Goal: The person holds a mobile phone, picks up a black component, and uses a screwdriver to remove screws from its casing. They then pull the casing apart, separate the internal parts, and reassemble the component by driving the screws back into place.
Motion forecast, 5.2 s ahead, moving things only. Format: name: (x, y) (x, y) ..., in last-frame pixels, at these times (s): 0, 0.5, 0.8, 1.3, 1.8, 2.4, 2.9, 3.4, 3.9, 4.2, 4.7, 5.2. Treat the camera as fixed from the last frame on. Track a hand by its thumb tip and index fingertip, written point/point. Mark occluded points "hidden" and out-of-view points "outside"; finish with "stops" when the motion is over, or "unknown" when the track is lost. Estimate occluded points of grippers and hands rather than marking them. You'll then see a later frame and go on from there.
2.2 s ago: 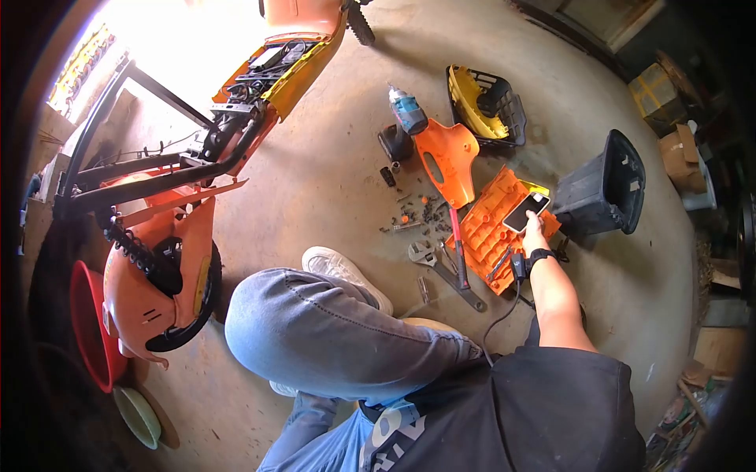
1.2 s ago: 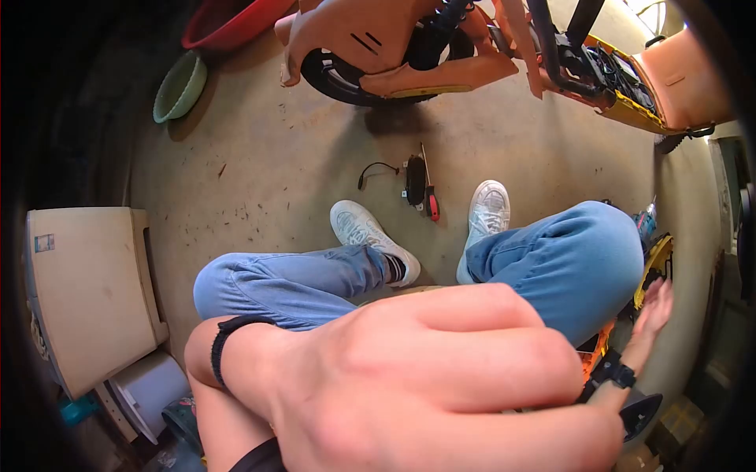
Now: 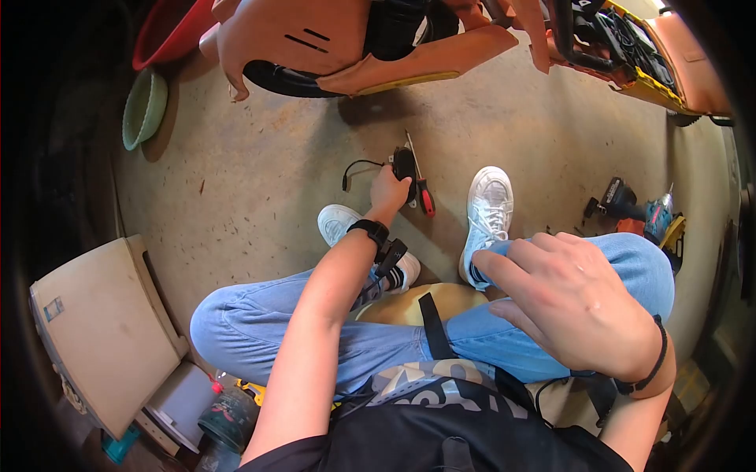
black oval component with metal bracket: (404, 169) (371, 180) (305, 210) (238, 237) (120, 341) hidden (269, 303) (289, 318) (311, 334) (224, 285) (188, 310) (204, 333)
red and black screwdriver: (421, 181) (421, 181) (411, 186) (421, 163) (381, 194) (436, 469) (549, 329) (523, 393) (573, 399) (527, 391) (540, 248) (543, 223)
left hand: (409, 179)/(392, 171) (379, 178)/(375, 176) (319, 204)/(324, 186) (234, 214)/(254, 160) (125, 291)/(132, 189) unknown
right hand: (512, 310)/(503, 267) (469, 238)/(465, 217) (416, 199)/(411, 184) (401, 203)/(408, 194) (408, 224)/(409, 198) outside/(471, 440) (490, 407)/(520, 326) (496, 428)/(508, 377) (531, 450)/(555, 387) (620, 420)/(597, 332) unknown

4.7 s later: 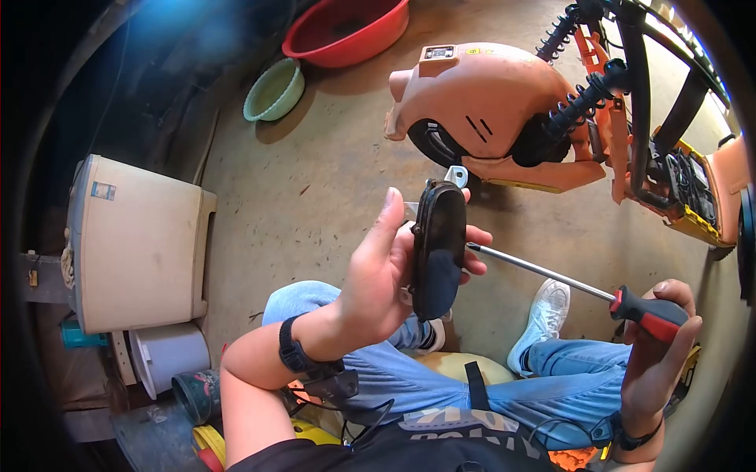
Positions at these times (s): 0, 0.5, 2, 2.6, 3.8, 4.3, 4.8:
black oval component with metal bracket: (438, 249) (444, 263) (455, 261) (447, 251) (436, 256) (442, 262) (436, 266)
red and black screwdriver: (597, 294) (601, 280) (593, 279) (583, 285) (575, 276) (581, 278) (577, 284)
left hand: (386, 188)/(466, 198) (407, 199)/(480, 212) (442, 225)/(464, 205) (438, 245)/(441, 186) (424, 231)/(439, 190) (431, 236)/(440, 194) (395, 221)/(439, 197)
right hand: (702, 315)/(660, 288) (704, 317)/(663, 279) (701, 315)/(653, 278) (691, 304)/(635, 291) (664, 314)/(648, 269) (673, 313)/(649, 267) (692, 288)/(646, 272)

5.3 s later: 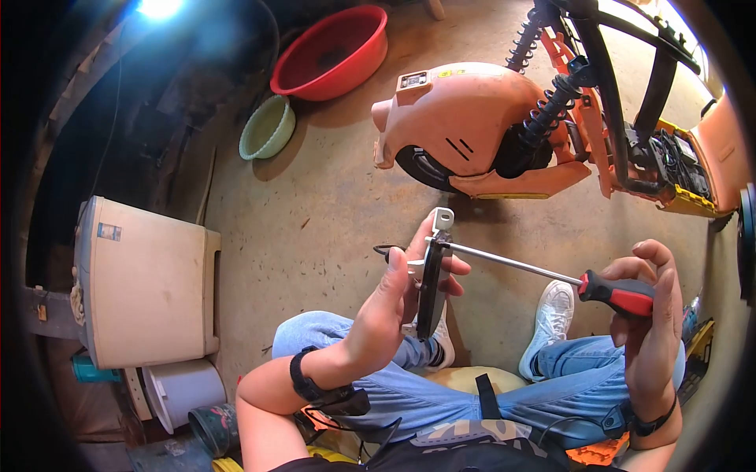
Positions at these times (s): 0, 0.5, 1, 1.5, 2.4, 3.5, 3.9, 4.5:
right hand: (668, 267)/(639, 245) (671, 269)/(641, 241) (662, 275)/(641, 240) (662, 278)/(641, 240) (673, 270)/(642, 233) (660, 296)/(648, 233) (669, 282)/(646, 232) (657, 301)/(649, 234)

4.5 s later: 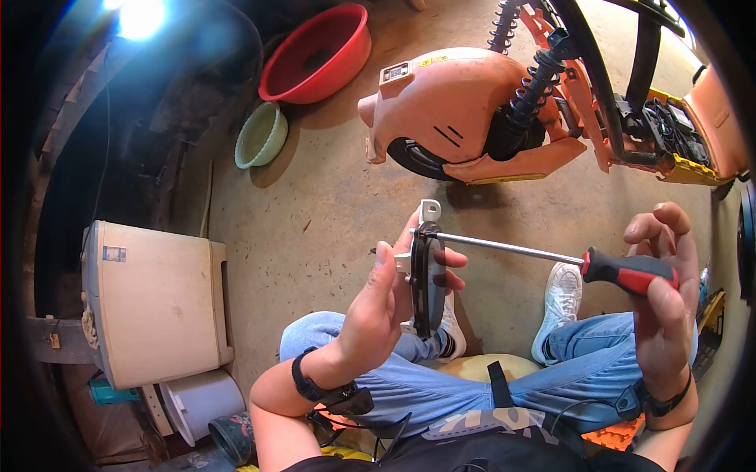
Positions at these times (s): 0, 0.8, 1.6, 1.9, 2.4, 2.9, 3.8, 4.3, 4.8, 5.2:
black oval component with metal bracket: (426, 278) (427, 278) (427, 278) (426, 277) (421, 275) (396, 263) (388, 277) (372, 295) (377, 281) (392, 276)
red and black screwdriver: (566, 258) (564, 256) (567, 254) (564, 254) (565, 254) (569, 255) (523, 262) (522, 265) (519, 216) (548, 247)
left hand: (378, 239)/(425, 216) (378, 239)/(425, 216) (379, 237)/(426, 216) (375, 235)/(449, 244) (364, 231)/(450, 248) (333, 229)/(399, 209) (324, 241)/(400, 228) (307, 251)/(370, 241) (314, 243)/(399, 237) (333, 237)/(414, 237)
right hand: (662, 275)/(648, 205) (676, 250)/(646, 205) (675, 275)/(656, 200) (673, 252)/(641, 208) (661, 290)/(649, 205) (657, 289)/(647, 210) (537, 245)/(535, 240) (533, 247)/(532, 248) (575, 212)/(561, 200) (643, 280)/(626, 255)

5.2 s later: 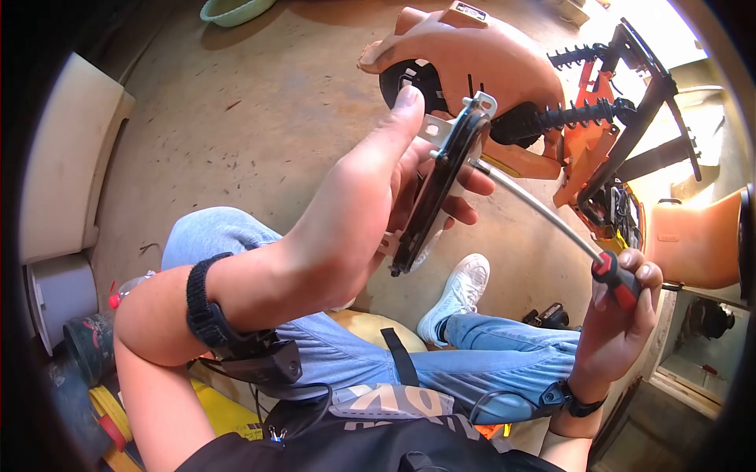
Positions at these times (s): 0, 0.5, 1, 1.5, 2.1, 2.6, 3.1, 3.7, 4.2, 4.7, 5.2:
black oval component with metal bracket: (441, 186) (464, 187) (460, 187) (453, 183) (447, 185) (443, 190) (438, 192) (442, 191) stops
red and black screwdriver: (576, 237) (567, 246) (567, 241) (568, 239) (562, 239) (558, 246) (553, 247) (557, 246) (560, 250) stops
left hand: (406, 93)/(476, 157) (435, 100)/(498, 169) (433, 95)/(499, 170) (432, 90)/(493, 165) (445, 102)/(481, 148) (431, 109)/(475, 184) (426, 110)/(473, 184) (428, 109)/(474, 188) (432, 111)/(479, 192) stops
right hand: (650, 294)/(642, 273) (644, 291)/(634, 271) (644, 289)/(633, 270) (643, 290)/(635, 268) (638, 288)/(627, 254) (654, 290)/(621, 248) (631, 299)/(627, 255) (646, 302)/(643, 251) (643, 303)/(652, 253) (647, 305)/(651, 250) (650, 307)/(654, 253)

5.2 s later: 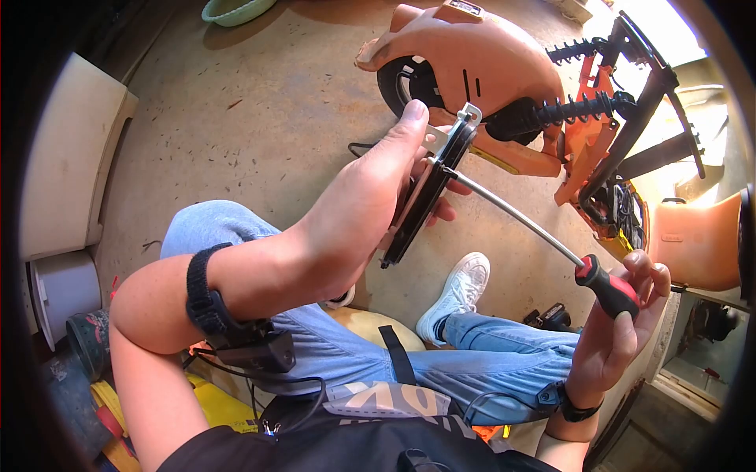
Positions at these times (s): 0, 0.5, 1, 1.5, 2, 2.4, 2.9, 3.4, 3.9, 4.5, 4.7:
right hand: (649, 308)/(655, 251) (651, 319)/(654, 246) (644, 315)/(655, 244) (650, 317)/(654, 245) (638, 320)/(653, 246) (635, 311)/(648, 246) (638, 313)/(654, 245) (656, 322)/(653, 243) (634, 319)/(657, 247) (661, 321)/(644, 244) (637, 316)/(643, 246)

